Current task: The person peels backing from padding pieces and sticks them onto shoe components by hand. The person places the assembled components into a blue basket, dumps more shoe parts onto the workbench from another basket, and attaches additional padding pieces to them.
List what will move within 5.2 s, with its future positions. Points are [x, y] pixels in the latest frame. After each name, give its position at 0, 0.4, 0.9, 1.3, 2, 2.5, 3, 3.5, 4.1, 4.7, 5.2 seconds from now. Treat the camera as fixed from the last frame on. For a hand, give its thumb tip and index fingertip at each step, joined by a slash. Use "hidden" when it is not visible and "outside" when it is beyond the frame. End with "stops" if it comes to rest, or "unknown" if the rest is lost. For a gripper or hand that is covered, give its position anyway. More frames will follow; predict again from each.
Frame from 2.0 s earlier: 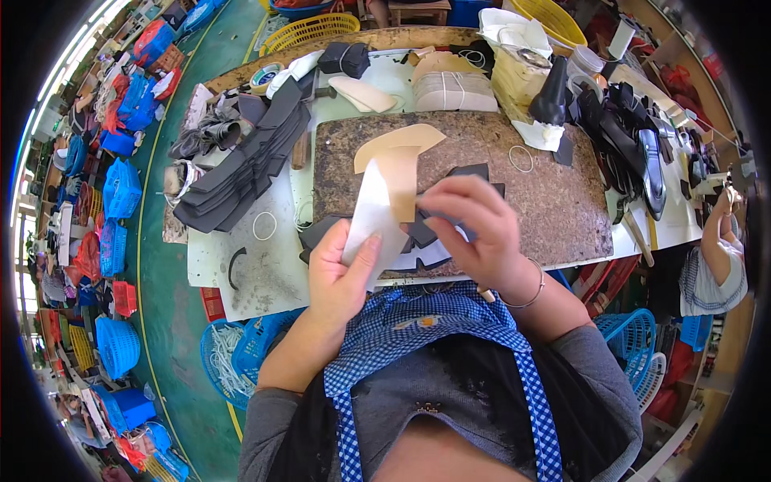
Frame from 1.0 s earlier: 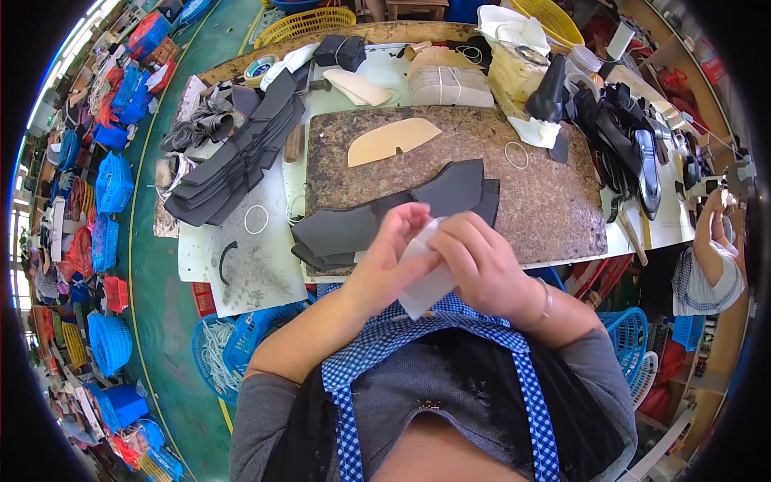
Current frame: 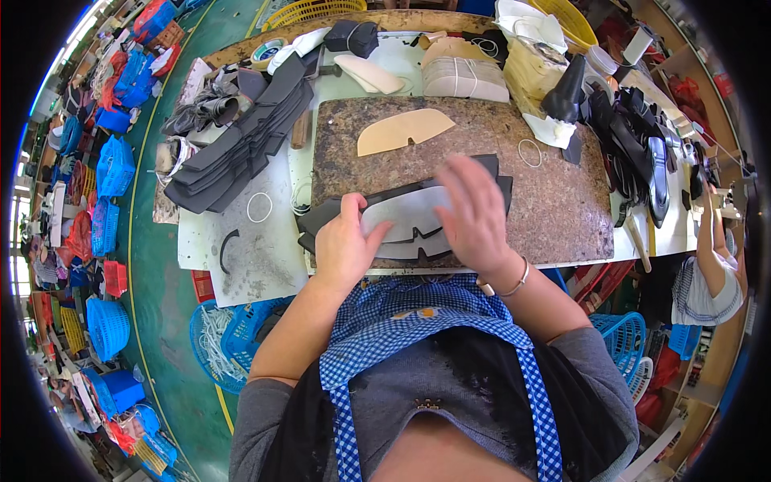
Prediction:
white padding piece with tan backing: [405, 130] [405, 130] [410, 126] [521, 97] [404, 189] [398, 192] [420, 230] [463, 198] [415, 216] stops
long black shoe upper piece: hidden [258, 127] [266, 124] [419, 206] [353, 220] stops
long black shoe upper piece: hidden hidden hidden [248, 144] [248, 144] [248, 144] [248, 144] [248, 144] [248, 144] [253, 134] [244, 124]
left hand: [389, 224]/[362, 204] [266, 132]/[243, 121] [254, 150]/[248, 149] [412, 242]/[410, 227] [414, 205]/[420, 196] [430, 212]/[430, 210] [329, 203]/[360, 201] [441, 245]/[414, 171] [401, 229]/[379, 204] [263, 162]/[248, 147] [232, 145]/[233, 146]
right hand: [438, 211]/[447, 168] [402, 169]/[401, 149] [379, 153]/[389, 147] [552, 91]/[539, 91] [437, 207]/[429, 186] [441, 212]/[441, 204] [501, 247]/[489, 244] [471, 183]/[470, 172] [451, 207]/[451, 176] [385, 150]/[381, 142] [407, 128]/[415, 127]

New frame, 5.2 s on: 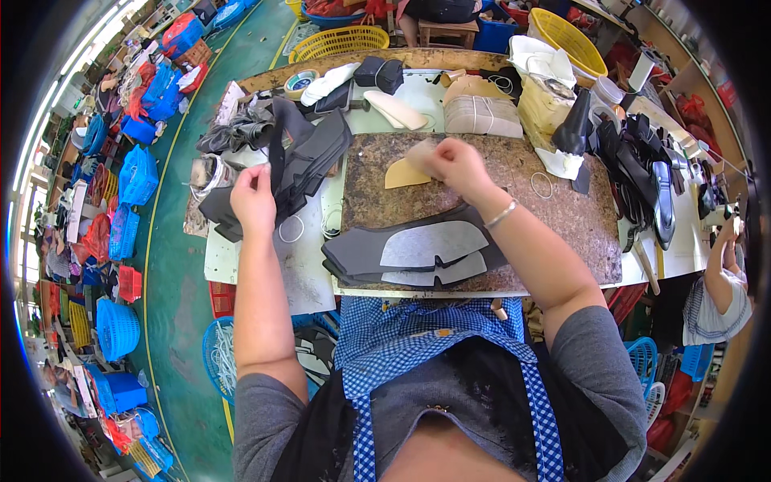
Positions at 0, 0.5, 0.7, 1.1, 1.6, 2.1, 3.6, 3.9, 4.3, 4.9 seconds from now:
white padding piece with tan backing: [424, 158] [528, 174] [435, 195] [426, 217] [442, 245] [476, 220] [420, 231] [420, 231] hidden hidden
white padding piece with tan backing: [404, 175] [404, 175] [404, 175] [404, 175] [404, 175] [404, 175] [431, 162] [456, 142] [438, 199] [416, 189]
long black shoe upper piece: [282, 151] [362, 240] [362, 240] [362, 240] [362, 240] [362, 240] [362, 240] hidden hidden hidden
long black shoe upper piece: hidden [289, 173] [289, 173] [289, 173] [289, 173] [289, 173] [281, 166] [431, 237] [372, 238] [372, 238]
left hand: [266, 169]/[267, 170] [450, 256]/[446, 240] [440, 223]/[444, 206] [434, 231]/[434, 224] [365, 222]/[381, 228] [466, 269]/[430, 180] [281, 184]/[273, 183] [423, 276]/[423, 256] [453, 223]/[456, 215] [436, 226]/[434, 224]
right hand: [427, 162]/[434, 161] [523, 173]/[521, 159] [451, 228]/[448, 213] [448, 236]/[444, 221] [512, 226]/[502, 233] [480, 227]/[485, 208] [403, 180]/[407, 175] [467, 129]/[463, 132] [461, 225]/[455, 209] [448, 222]/[450, 216]

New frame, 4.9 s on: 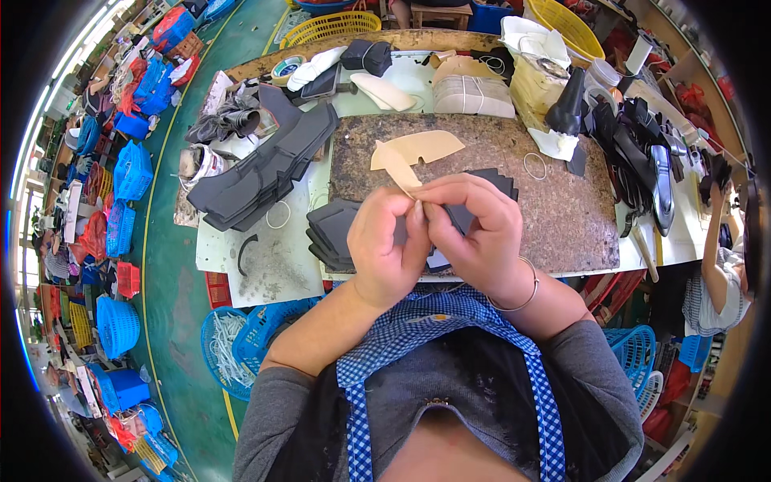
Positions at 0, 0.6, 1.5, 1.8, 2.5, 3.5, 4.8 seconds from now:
white padding piece with tan backing: [399, 170] [407, 193] [455, 234] [431, 231] [418, 232] hidden hidden
white padding piece with tan backing: [424, 146] [424, 146] [424, 146] [424, 146] [424, 146] [523, 117] [426, 215]
long black shoe upper piece: [270, 163] [270, 163] [270, 163] [270, 163] [278, 156] [424, 207] [408, 196]
left hand: [420, 208]/[418, 206] [425, 227]/[426, 225] [452, 257]/[405, 178] [412, 236]/[393, 211] [277, 169]/[255, 156] [422, 218]/[419, 202] [366, 200]/[365, 223]
right hand: [432, 204]/[433, 197] [437, 222]/[431, 210] [483, 218]/[489, 204] [454, 225]/[475, 219] [407, 190]/[405, 173] [550, 115]/[547, 103] [486, 189]/[473, 189]

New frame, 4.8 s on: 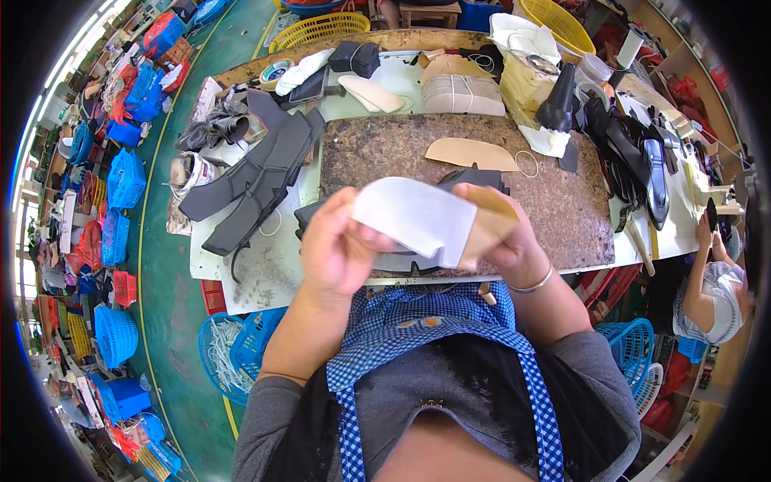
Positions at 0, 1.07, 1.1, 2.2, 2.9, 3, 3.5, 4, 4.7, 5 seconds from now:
white padding piece with tan backing: [413, 217] [414, 218] [415, 218] [403, 202] hidden hidden hidden hidden hidden hidden
white padding piece with tan backing: [471, 153] [471, 153] [471, 153] [475, 137] [444, 142] [431, 121] [376, 130] [304, 151] [400, 227] [407, 228]
long black shoe upper piece: [253, 166] [253, 166] [253, 166] [415, 217] [406, 226] stops
tan backing paper: hidden hidden hidden hidden hidden hidden [402, 132] [545, 215] hidden hidden
left hand: [352, 204]/[352, 228] [390, 227]/[372, 207] [390, 228]/[372, 209] [416, 255]/[418, 226] [410, 178]/[413, 165] [398, 172]/[399, 161] [371, 158]/[379, 159] [270, 147]/[281, 153] [377, 224]/[353, 197] [391, 229]/[370, 203]
right hand: [475, 188]/[461, 188] [442, 207]/[453, 197] [443, 204]/[452, 192] [478, 121]/[476, 125] [421, 178]/[420, 167] [414, 168]/[411, 154] [415, 128]/[406, 120] [529, 202]/[526, 186] [433, 220]/[457, 218] [442, 218]/[457, 211]

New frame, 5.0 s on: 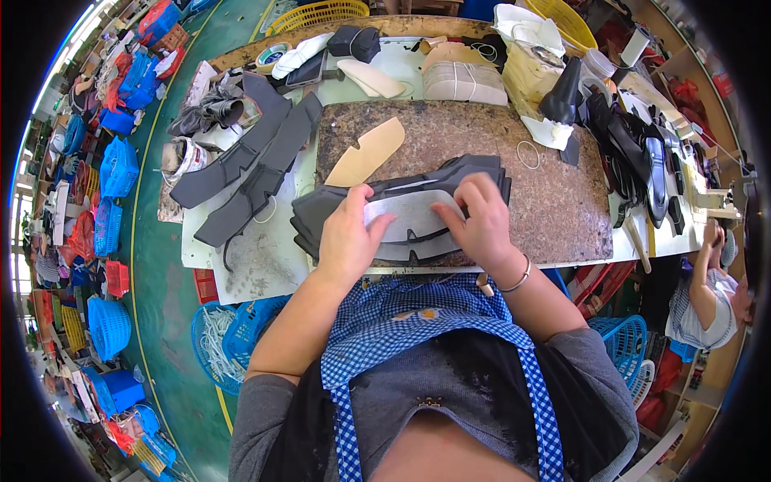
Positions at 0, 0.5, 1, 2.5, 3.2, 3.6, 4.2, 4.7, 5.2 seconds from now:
white padding piece with tan backing: [410, 216] [376, 222] [376, 222] hidden hidden hidden hidden hidden hidden
white padding piece with tan backing: [366, 152] [366, 152] [350, 130] [430, 156] [396, 172] [360, 191] [394, 172] [383, 203] [403, 169]
long black shoe upper piece: [239, 157] [226, 159] [212, 156] [343, 158] stops
long black shoe upper piece: [261, 181] [261, 181] [261, 181] [261, 181] [261, 181] [261, 181] [261, 181] [261, 181] [274, 168]
tan backing paper: hidden hidden hidden hidden [431, 174] [509, 274] hidden hidden hidden
left hand: [391, 216]/[370, 190] [276, 171]/[249, 150] [217, 165]/[215, 160] [416, 199]/[409, 180] [403, 210]/[406, 212] [299, 186]/[306, 204] [377, 187]/[354, 160] [375, 215]/[356, 191] [279, 188]/[263, 166]
right hand: [444, 207]/[460, 200] [389, 216]/[383, 189] [376, 150]/[371, 136] [419, 199]/[420, 187] [445, 164]/[431, 159] [499, 269]/[497, 251] [426, 160]/[436, 152] [418, 211]/[413, 163] [470, 152]/[477, 132]

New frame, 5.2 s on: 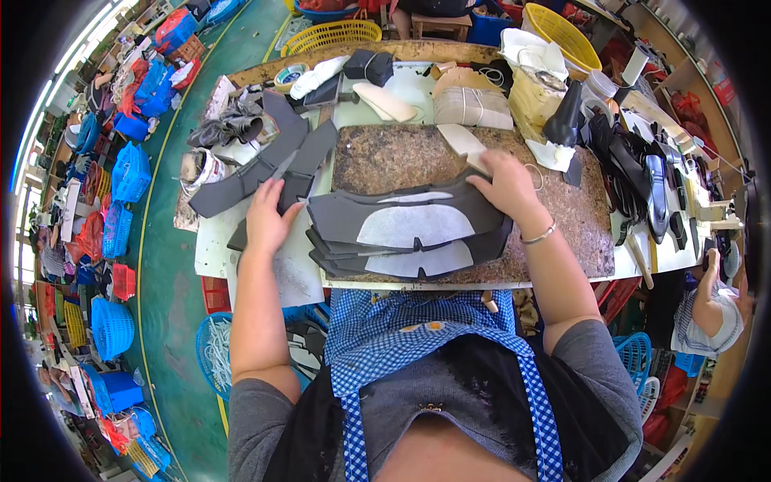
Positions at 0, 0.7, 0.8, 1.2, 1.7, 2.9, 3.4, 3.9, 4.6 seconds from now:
white padding piece with tan backing: [465, 145] [495, 141] [514, 134] [477, 165] [427, 174] [458, 223] [433, 221] [413, 224] [413, 224]
long black shoe upper piece: [293, 184] [441, 216] [446, 213] stops
long black shoe upper piece: [259, 169] [259, 169] [259, 169] [259, 169] [259, 169] [259, 169] [259, 169] [262, 159] [410, 211]
left hand: [296, 204]/[281, 182] [431, 250]/[440, 218] [432, 240]/[432, 201] [445, 214]/[430, 191] [427, 214]/[430, 203] [434, 242]/[398, 169] [412, 225]/[396, 198] [273, 170]/[252, 159] [413, 256]/[412, 209]
right hand: [476, 175]/[483, 156] [515, 160]/[519, 143] [532, 155]/[539, 134] [502, 179]/[516, 145] [445, 214]/[438, 190] [474, 200]/[484, 190] [461, 207]/[477, 190] [434, 202]/[436, 179] [470, 130]/[470, 90]

